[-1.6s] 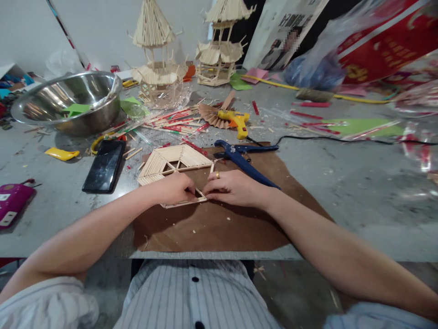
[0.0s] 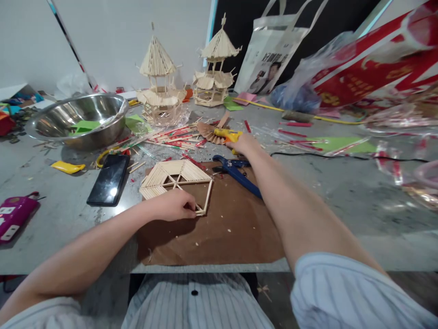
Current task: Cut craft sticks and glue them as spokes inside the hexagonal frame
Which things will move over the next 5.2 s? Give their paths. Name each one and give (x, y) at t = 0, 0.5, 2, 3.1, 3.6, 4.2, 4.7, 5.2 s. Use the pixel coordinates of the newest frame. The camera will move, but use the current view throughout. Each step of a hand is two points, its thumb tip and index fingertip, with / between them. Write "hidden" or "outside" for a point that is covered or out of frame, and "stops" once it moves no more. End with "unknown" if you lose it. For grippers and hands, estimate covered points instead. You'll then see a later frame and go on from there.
yellow hot glue gun: (230, 136) (243, 123) (225, 190) (225, 188) (237, 171) stops
short wooden craft stick: (196, 211) (197, 209) (176, 170) (176, 170) (185, 184) stops
left hand: (195, 215)/(193, 216) (196, 212)/(195, 213) (175, 163)/(172, 165) (176, 164)/(173, 165) (190, 175)/(186, 178) stops
right hand: (224, 145)/(234, 143) (233, 139)/(240, 132) (215, 201)/(222, 196) (215, 198)/(225, 195) (223, 185)/(217, 176) stops

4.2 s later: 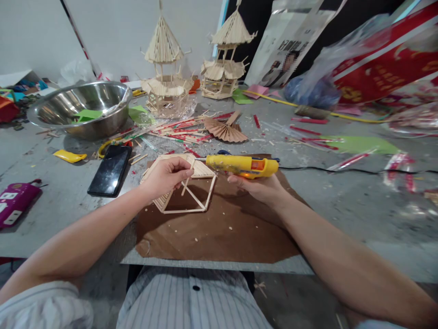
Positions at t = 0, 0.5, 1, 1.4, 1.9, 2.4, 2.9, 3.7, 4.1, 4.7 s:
yellow hot glue gun: (243, 165) (243, 165) (242, 166) (233, 171) (211, 190) (208, 190) (208, 190) (210, 190) (212, 190) (252, 151)
right hand: (227, 180)/(221, 168) (227, 180)/(221, 167) (225, 181)/(220, 169) (232, 183)/(222, 183) (216, 195)/(218, 204) (212, 197)/(218, 205) (211, 195)/(218, 205) (213, 197)/(220, 204) (216, 197)/(221, 204) (253, 158)/(249, 164)

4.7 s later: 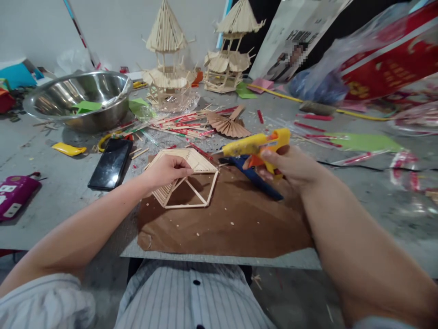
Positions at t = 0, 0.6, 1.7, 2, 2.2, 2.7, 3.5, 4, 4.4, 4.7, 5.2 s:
yellow hot glue gun: (259, 145) (247, 118) (246, 133) stops
short wooden craft stick: (186, 175) (188, 183) (193, 196) (193, 199) (192, 200) (190, 203) stops
left hand: (193, 172)/(190, 176) (195, 182)/(192, 186) (196, 197)/(195, 199) (195, 199)/(194, 204) (194, 199)/(192, 206) (194, 201)/(192, 207) stops
right hand: (259, 152)/(253, 159) (243, 120)/(247, 127) (216, 182)/(214, 183) (216, 188)/(211, 189) stops

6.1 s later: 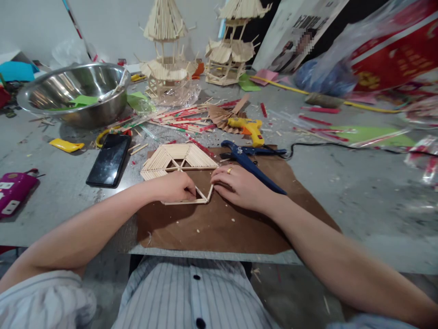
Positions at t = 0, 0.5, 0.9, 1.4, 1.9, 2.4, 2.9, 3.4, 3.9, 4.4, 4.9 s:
left hand: (193, 199)/(194, 203) (192, 199)/(194, 203) (192, 199)/(194, 203) (192, 199)/(194, 203) (192, 199)/(194, 203) (192, 199)/(194, 203) (196, 187)/(195, 192) (176, 151)/(178, 151) (165, 150)/(165, 151) (141, 151)/(141, 150) (146, 150)/(143, 151)
right hand: (216, 186)/(212, 186) (215, 186)/(212, 186) (216, 186)/(212, 186) (216, 186)/(211, 187) (216, 187)/(211, 187) (216, 186)/(211, 187) (216, 187)/(211, 187) (217, 181)/(212, 178) (205, 149)/(204, 149) (213, 153)/(211, 154) (188, 126)/(186, 125)

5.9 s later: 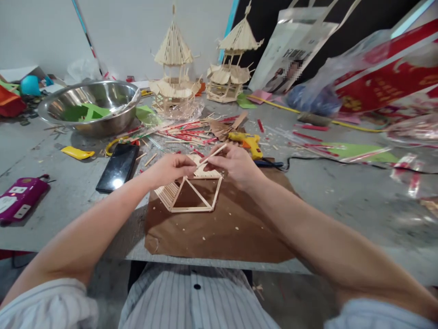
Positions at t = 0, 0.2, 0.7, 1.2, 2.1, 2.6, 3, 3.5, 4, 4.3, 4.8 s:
long wooden craft stick: (214, 154) (215, 173) (205, 191) (204, 199) (202, 204) (202, 205) (202, 205) (202, 206) (202, 206) (201, 206) (204, 202)
left hand: (195, 170)/(196, 173) (200, 184)/(198, 189) (196, 195)/(197, 196) (195, 202)/(197, 205) (192, 204)/(193, 207) (192, 205)/(193, 208) (191, 206)/(192, 208) (192, 206)/(193, 210) (191, 206)/(192, 211) (190, 207)/(191, 210) (200, 202)/(199, 205)
right hand: (204, 159)/(211, 156) (214, 175)/(217, 173) (213, 190)/(211, 192) (213, 199)/(213, 199) (211, 203)/(210, 203) stops

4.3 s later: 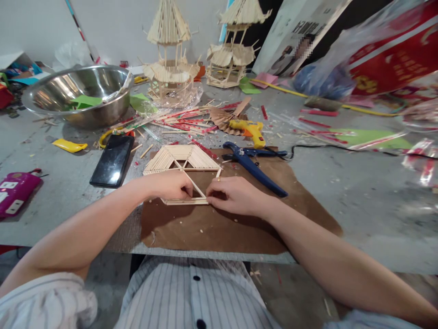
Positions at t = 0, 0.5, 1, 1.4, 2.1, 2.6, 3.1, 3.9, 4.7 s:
blue-handled cutter: (242, 157) (242, 157) (242, 157) (242, 157) (242, 157) (242, 157) (242, 157) (245, 158) (259, 120)
long wooden craft stick: (198, 198) (202, 195) (207, 184) (208, 180) (192, 165) (192, 165) (193, 165) (191, 156) (197, 152)
left hand: (187, 200)/(188, 203) (197, 195)/(197, 197) (205, 185)/(201, 189) (206, 181)/(196, 188) (197, 164)/(183, 176) (198, 165)/(185, 177) (197, 165)/(182, 175) (195, 160)/(187, 173) (195, 155)/(191, 167)
right hand: (210, 198)/(208, 200) (209, 197)/(209, 197) (212, 187)/(212, 186) (213, 182)/(213, 182) (254, 148)/(251, 151) (245, 151)/(240, 153) (263, 138)/(259, 142) (244, 173)/(263, 174) (257, 152)/(248, 149)

